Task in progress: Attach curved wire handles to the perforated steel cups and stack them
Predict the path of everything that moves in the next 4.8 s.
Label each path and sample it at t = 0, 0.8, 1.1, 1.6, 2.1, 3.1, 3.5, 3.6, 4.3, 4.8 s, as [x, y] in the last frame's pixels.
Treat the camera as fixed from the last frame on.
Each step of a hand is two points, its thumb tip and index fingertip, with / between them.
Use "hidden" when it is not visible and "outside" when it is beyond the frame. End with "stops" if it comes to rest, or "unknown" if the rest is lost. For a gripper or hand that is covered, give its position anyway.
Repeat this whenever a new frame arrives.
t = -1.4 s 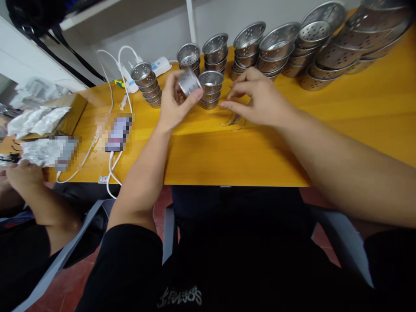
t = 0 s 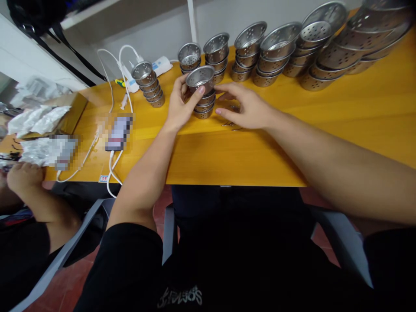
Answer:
perforated steel cup: [200, 80] [201, 84] [190, 82] stops
short stack of perforated steel cups: [204, 105] [203, 104] [192, 101] stops
perforated steel cup: [280, 42] [280, 42] [275, 42] [289, 18] [214, 83] [214, 93] [217, 95] [215, 96] [176, 68] [187, 74]
left hand: [202, 90]/[199, 74] [200, 99]/[196, 82] [191, 93]/[185, 75] [197, 93]/[177, 66] [217, 106]/[208, 63] [214, 114]/[223, 78] [218, 115]/[226, 82] [218, 116]/[225, 80] [186, 76]/[185, 55] [195, 80]/[188, 61]
right hand: [213, 117]/[207, 89] [214, 111]/[211, 77] [265, 64]/[268, 39] [280, 49]/[280, 38] [213, 103]/[213, 102] [213, 107]/[209, 99] [216, 107]/[212, 97] [216, 109]/[214, 101] [221, 121]/[231, 112] [217, 120]/[222, 116]

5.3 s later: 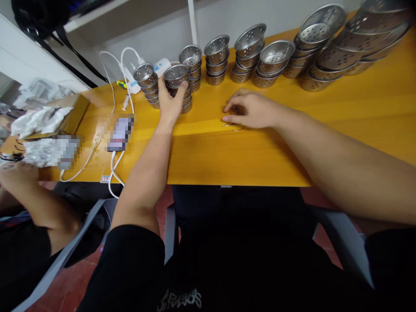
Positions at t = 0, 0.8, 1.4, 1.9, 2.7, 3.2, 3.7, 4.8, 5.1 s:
perforated steel cup: [178, 88] hidden hidden [169, 80] [169, 80] [169, 80] hidden hidden hidden
short stack of perforated steel cups: [184, 102] [183, 101] [182, 100] [167, 92] stops
perforated steel cup: [176, 76] [175, 75] [175, 74] [162, 69] stops
perforated steel cup: [190, 57] [190, 57] [190, 57] [190, 57] [190, 57] [190, 57] [192, 57] [206, 106] [206, 106]
right hand: [222, 120]/[225, 116] [221, 121]/[224, 117] [221, 122]/[225, 117] [220, 123]/[223, 119] [220, 120]/[221, 117] [205, 117]/[195, 92] [196, 89]/[187, 66] [194, 92]/[191, 89] [192, 97]/[191, 91]

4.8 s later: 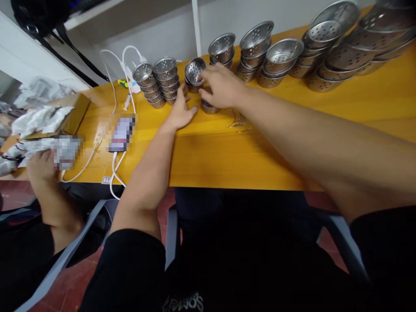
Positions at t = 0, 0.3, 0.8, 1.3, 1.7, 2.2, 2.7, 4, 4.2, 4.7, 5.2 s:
perforated steel cup: [210, 104] [210, 104] [210, 104] [210, 104] [223, 118] [231, 96] [222, 106] [221, 108] [222, 110] [221, 118] [220, 121]
perforated steel cup: [195, 71] [196, 71] [199, 87] [195, 92] [192, 94] stops
perforated steel cup: [193, 84] [192, 84] [194, 98] [191, 102] stops
perforated steel cup: [194, 90] [193, 90] [192, 104] [190, 107] [189, 108] [186, 111] stops
left hand: [199, 109]/[188, 82] [197, 107]/[187, 83] [205, 110]/[195, 72] [199, 110]/[194, 83] [200, 111]/[187, 79] [233, 111]/[225, 68] [229, 121]/[225, 93] [221, 123]/[224, 97] [227, 125]/[224, 102] [227, 133]/[226, 106] [217, 136]/[218, 115]
right hand: [197, 92]/[194, 89] [195, 96]/[194, 91] [200, 109]/[203, 106] [212, 108]/[202, 94] [224, 113]/[220, 109] [230, 95]/[230, 88] [225, 110]/[220, 107] [224, 113]/[233, 110] [242, 109]/[241, 108] [234, 126]/[242, 117] [237, 117]/[232, 120]

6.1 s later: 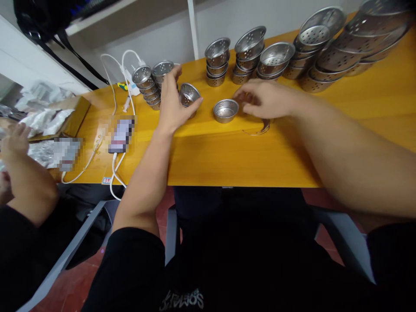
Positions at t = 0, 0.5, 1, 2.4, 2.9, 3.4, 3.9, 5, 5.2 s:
perforated steel cup: [188, 94] [195, 82] [214, 100] [212, 91] [217, 103] [216, 105] [219, 107] stops
perforated steel cup: [185, 103] [185, 103] [185, 103] [185, 103] [185, 103] [185, 103] [185, 103] [213, 98] [214, 98]
left hand: [203, 99]/[184, 63] [204, 96]/[183, 53] [222, 126]/[217, 85] [215, 108]/[208, 75] [222, 115]/[217, 91] [221, 116]/[217, 94] [206, 97]/[191, 63] [220, 118]/[214, 81] [221, 120]/[216, 84]
right hand: [240, 108]/[233, 103] [227, 101]/[221, 90] [219, 119]/[216, 117] [243, 123]/[250, 115] [225, 111]/[224, 109] [224, 111]/[220, 113] [224, 109]/[219, 101] [216, 117]/[205, 107] [219, 116]/[216, 112]

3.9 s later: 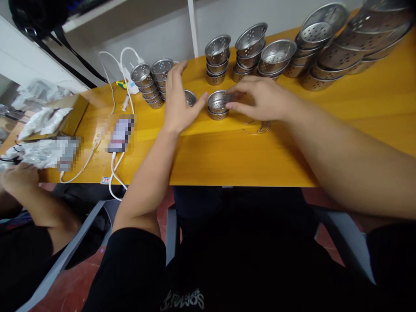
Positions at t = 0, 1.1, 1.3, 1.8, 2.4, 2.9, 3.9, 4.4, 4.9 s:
perforated steel cup: [189, 99] [213, 97] [214, 97] [212, 97] [211, 97] [214, 97] [218, 95] stops
left hand: [206, 96]/[191, 61] [220, 117]/[215, 80] [221, 119]/[216, 82] [221, 119]/[217, 81] [218, 116]/[214, 80] unknown
right hand: [224, 108]/[219, 100] [216, 117]/[205, 106] [219, 115]/[216, 111] [217, 112]/[213, 106] [218, 106]/[210, 99] [233, 118]/[246, 107] [225, 102]/[217, 97] stops

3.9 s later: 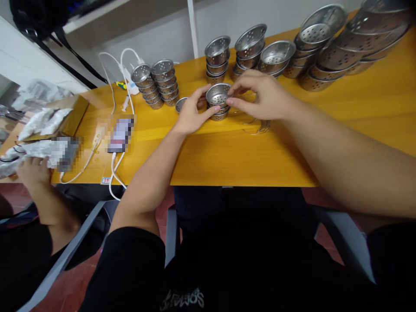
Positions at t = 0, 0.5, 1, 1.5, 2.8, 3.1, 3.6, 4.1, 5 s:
perforated steel cup: [182, 105] [182, 105] [188, 105] [191, 88] [212, 95] [215, 95] [204, 88] [206, 87] [208, 87]
left hand: [217, 108]/[213, 87] [218, 109]/[214, 88] [204, 114]/[186, 84] [206, 98]/[183, 59] [214, 111]/[222, 73] [212, 112]/[224, 76] [212, 102]/[204, 66] unknown
right hand: [225, 102]/[217, 97] [222, 101]/[220, 99] [222, 101]/[219, 97] [221, 103]/[217, 91] [215, 98]/[219, 102] [216, 102]/[225, 102] [222, 116]/[225, 109] [226, 118]/[234, 107] [218, 112]/[211, 85]

